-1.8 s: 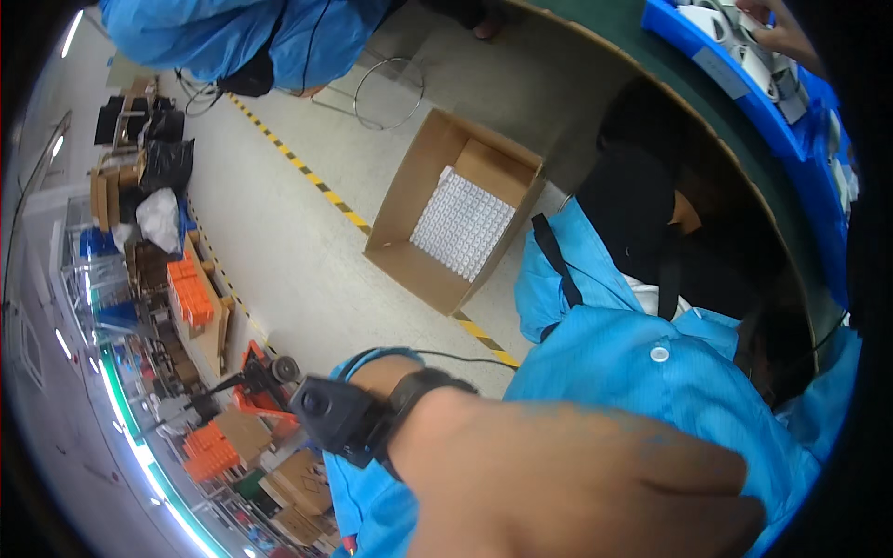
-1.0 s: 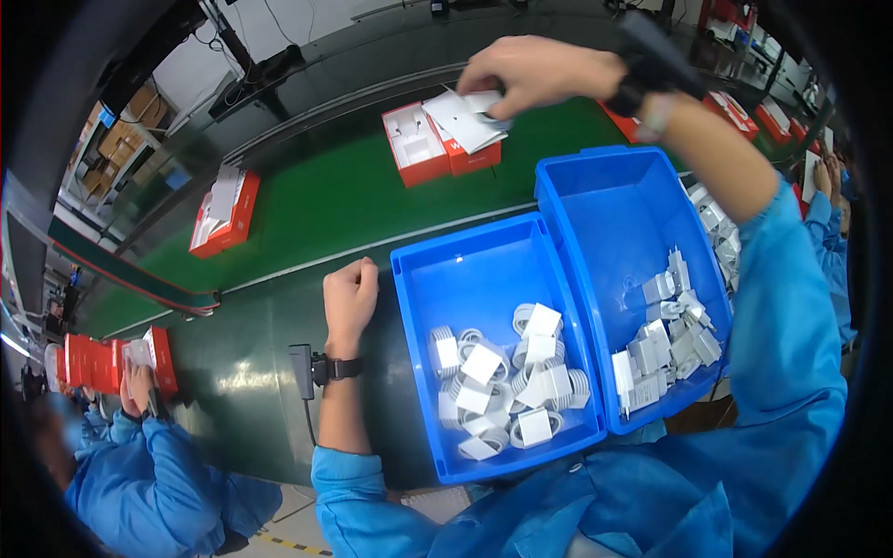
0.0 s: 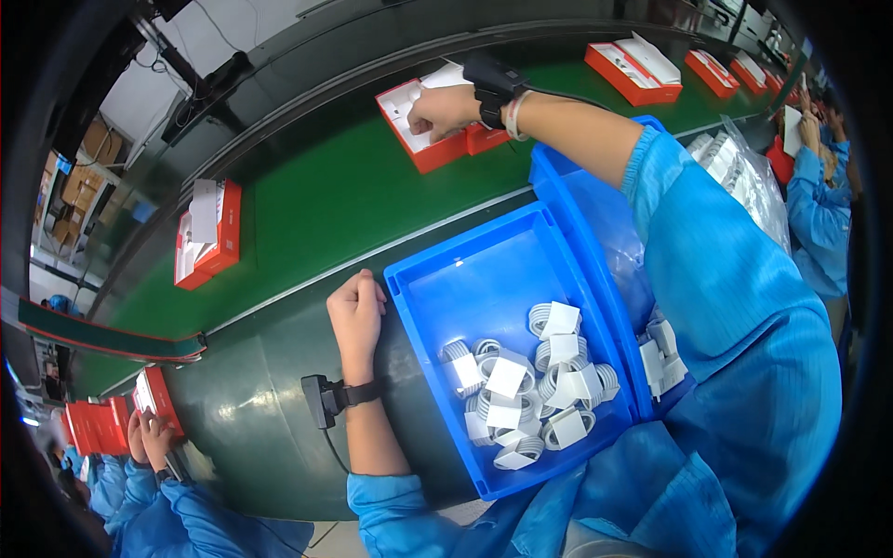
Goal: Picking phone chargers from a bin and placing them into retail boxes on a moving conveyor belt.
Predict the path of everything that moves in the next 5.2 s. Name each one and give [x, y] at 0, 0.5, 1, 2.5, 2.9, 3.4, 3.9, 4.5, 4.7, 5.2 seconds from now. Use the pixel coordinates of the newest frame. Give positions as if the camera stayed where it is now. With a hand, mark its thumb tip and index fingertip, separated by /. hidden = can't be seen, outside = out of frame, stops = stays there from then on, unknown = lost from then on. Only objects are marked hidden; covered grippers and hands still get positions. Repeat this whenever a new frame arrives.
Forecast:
coiled white cable: [423, 133] [515, 123] [515, 123] hidden hidden hidden hidden hidden hidden hidden
white charger plug: hidden [677, 267] [640, 220] [450, 80] [517, 79] [517, 79] [517, 79] hidden hidden hidden
coiled white cable: [555, 319] [555, 319] [555, 319] [555, 319] [536, 316] [533, 316] [715, 155] [259, 158] [275, 180] [299, 191]
left hand: [365, 269]/[380, 299] [347, 262]/[359, 294] [348, 270]/[360, 300] [353, 277]/[365, 309] [353, 265]/[370, 290] [362, 264]/[379, 291] [363, 267]/[380, 291] [370, 263]/[388, 280] stops
right hand: [434, 143]/[417, 130] [659, 277]/[645, 257] [627, 220]/[604, 204] [460, 95]/[454, 91] [560, 325]/[549, 313] [551, 317]/[546, 307] [736, 186]/[722, 130] [255, 171]/[267, 140] [274, 190]/[286, 166] [296, 205]/[304, 187]

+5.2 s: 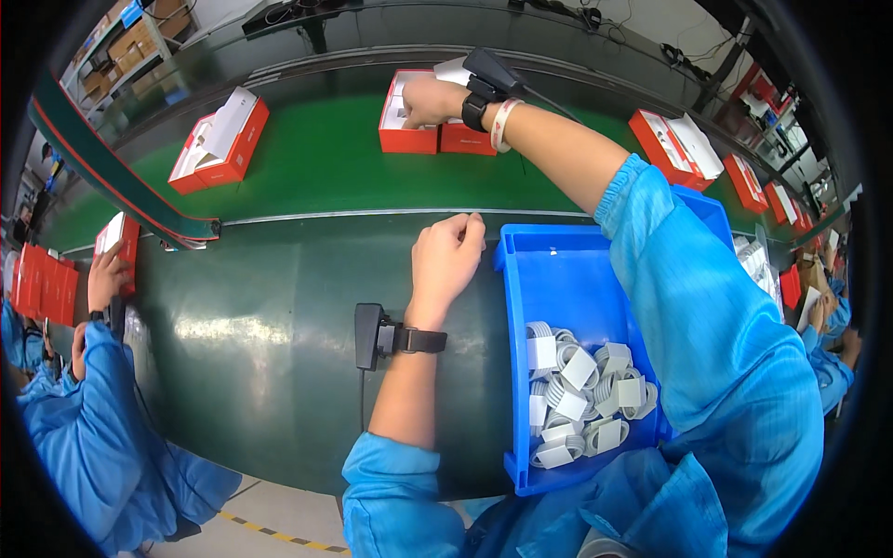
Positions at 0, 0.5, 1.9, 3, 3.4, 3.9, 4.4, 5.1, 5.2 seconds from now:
coiled white cable: [410, 120] [445, 113] [445, 113] hidden hidden hidden hidden hidden hidden
white charger plug: hidden hidden [676, 270] [513, 74] [529, 92] [598, 100] [598, 100] [598, 100] hidden
coiled white cable: [576, 367] [576, 367] [576, 367] [576, 367] [576, 367] [576, 367] [579, 358] [341, 14] [307, 113]
left hand: [480, 215]/[480, 242] [465, 208]/[467, 241] [452, 211]/[454, 243] [465, 215]/[467, 247] [475, 220]/[476, 252] [459, 209]/[461, 240] [466, 212]/[466, 242] [476, 209]/[477, 237] [473, 218]/[472, 241]
right hand: [407, 130]/[420, 118] [586, 179]/[578, 161] [660, 273]/[663, 252] [506, 81]/[514, 68] [534, 98]/[530, 89] [590, 380]/[566, 360] [594, 369]/[582, 344] [354, 34]/[363, 7] [313, 121]/[323, 91]

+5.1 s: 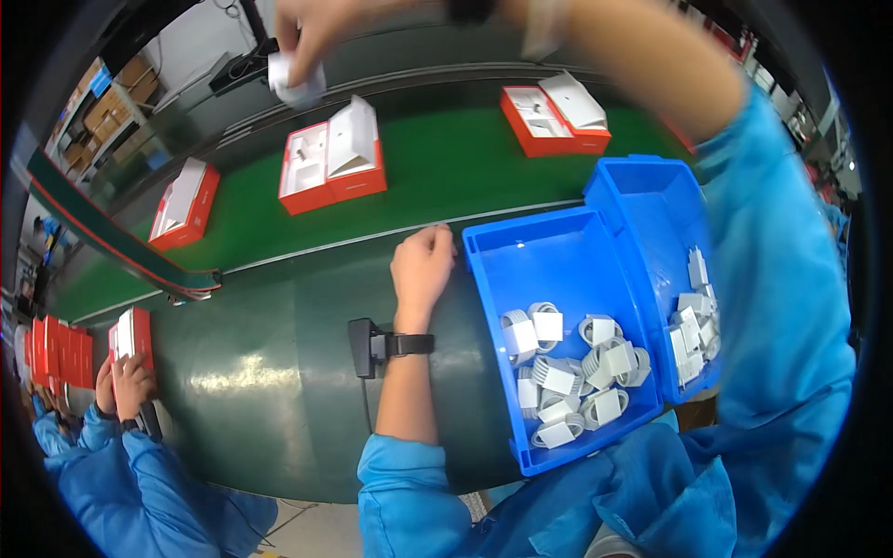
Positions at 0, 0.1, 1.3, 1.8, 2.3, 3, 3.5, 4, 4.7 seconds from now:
coiled white cable: [296, 77] [283, 163] [426, 156] [426, 156] [426, 156] hidden hidden hidden hidden
white charger plug: hidden hidden [684, 322] [681, 320] [682, 106] [376, 132] [393, 126] [407, 131] [471, 121]
coiled white cable: [546, 325] [546, 325] [546, 325] [546, 325] [546, 325] [546, 325] [546, 325] [546, 325] [528, 331]
left hand: [443, 225]/[450, 251] [441, 234]/[446, 255] [418, 228]/[422, 258] [403, 235]/[410, 262] [417, 237]/[423, 266] [430, 241]/[435, 267] [432, 239]/[437, 266] [426, 243]/[432, 269] [410, 239]/[419, 265]
right hand: [308, 92]/[313, 67] [290, 169]/[295, 142] [680, 284]/[659, 270] [682, 334]/[664, 313] [676, 123]/[642, 77] [373, 131]/[366, 121] [402, 130]/[393, 115] [416, 141]/[408, 126] [546, 338]/[527, 312]

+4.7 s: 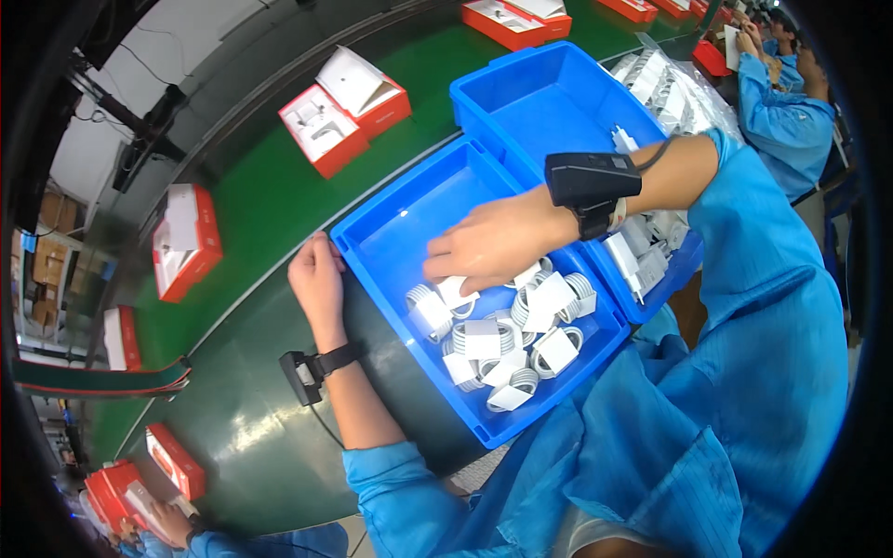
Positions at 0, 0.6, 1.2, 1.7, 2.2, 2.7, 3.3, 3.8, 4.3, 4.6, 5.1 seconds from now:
coiled white cable: [455, 292] [458, 284] [612, 34] [80, 185] [213, 218] [229, 202] [240, 190] [240, 190] [240, 190] hidden hidden
white charger plug: hidden hidden hidden hidden hidden hidden [626, 201] [637, 198] [378, 80] [200, 125] outside
left hand: [320, 231]/[339, 252] [328, 227]/[349, 244] [333, 223]/[352, 238] [335, 226]/[352, 239] [338, 220]/[354, 238] [335, 221]/[354, 238] [323, 232]/[341, 253] [311, 239]/[328, 267] [325, 237]/[346, 258] [328, 235]/[350, 254] [328, 232]/[349, 251]
right hand: [477, 294]/[450, 271] [478, 283]/[454, 270] [678, 64]/[610, 6] [87, 158]/[94, 122] [214, 217]/[209, 203] [237, 214]/[227, 201] [421, 126]/[404, 125] [645, 209]/[617, 193] [406, 66]/[363, 93] [211, 100]/[227, 104] outside

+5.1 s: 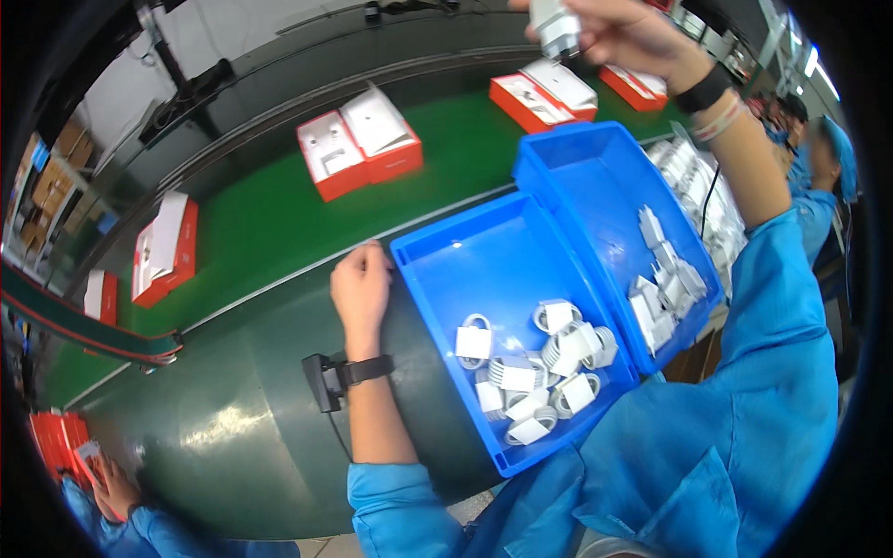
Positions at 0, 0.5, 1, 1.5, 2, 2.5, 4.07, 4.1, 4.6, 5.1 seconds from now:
white charger plug: [554, 25] [405, 77] [341, 112] [359, 109] [397, 97] [446, 86] [446, 86] [446, 86] hidden hidden
coiled white cable: [557, 317] [557, 317] [557, 317] [557, 317] [557, 317] [552, 320] [542, 324] [542, 324] [533, 316] [501, 290]
left hand: [373, 239]/[387, 264] [365, 245]/[378, 271] [375, 243]/[388, 268] [373, 247]/[386, 271] [364, 252]/[378, 280] [362, 254]/[375, 280] [362, 254]/[375, 284] [362, 253]/[374, 285] [375, 248]/[383, 265] [370, 244]/[381, 268]

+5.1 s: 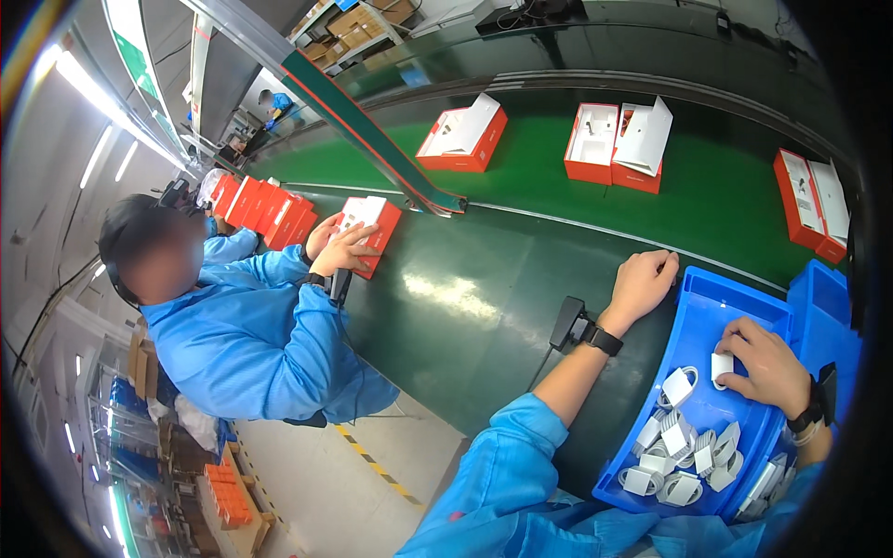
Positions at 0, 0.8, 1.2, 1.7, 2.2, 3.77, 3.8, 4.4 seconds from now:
coiled white cable: [723, 368] [726, 369] [772, 149] [676, 170] [676, 167] hidden hidden hidden
white charger plug: hidden hidden hidden hidden hidden hidden [816, 433] [807, 392]
left hand: [674, 254]/[667, 277] [673, 257]/[668, 273] [671, 251]/[666, 278] [682, 258]/[673, 277] [672, 252]/[661, 270] [673, 248]/[670, 264] [670, 250]/[668, 265] [722, 275]/[718, 271]
right hand: [724, 384]/[727, 355] [731, 386]/[734, 352] [783, 179]/[779, 130] [675, 174]/[685, 154] unknown

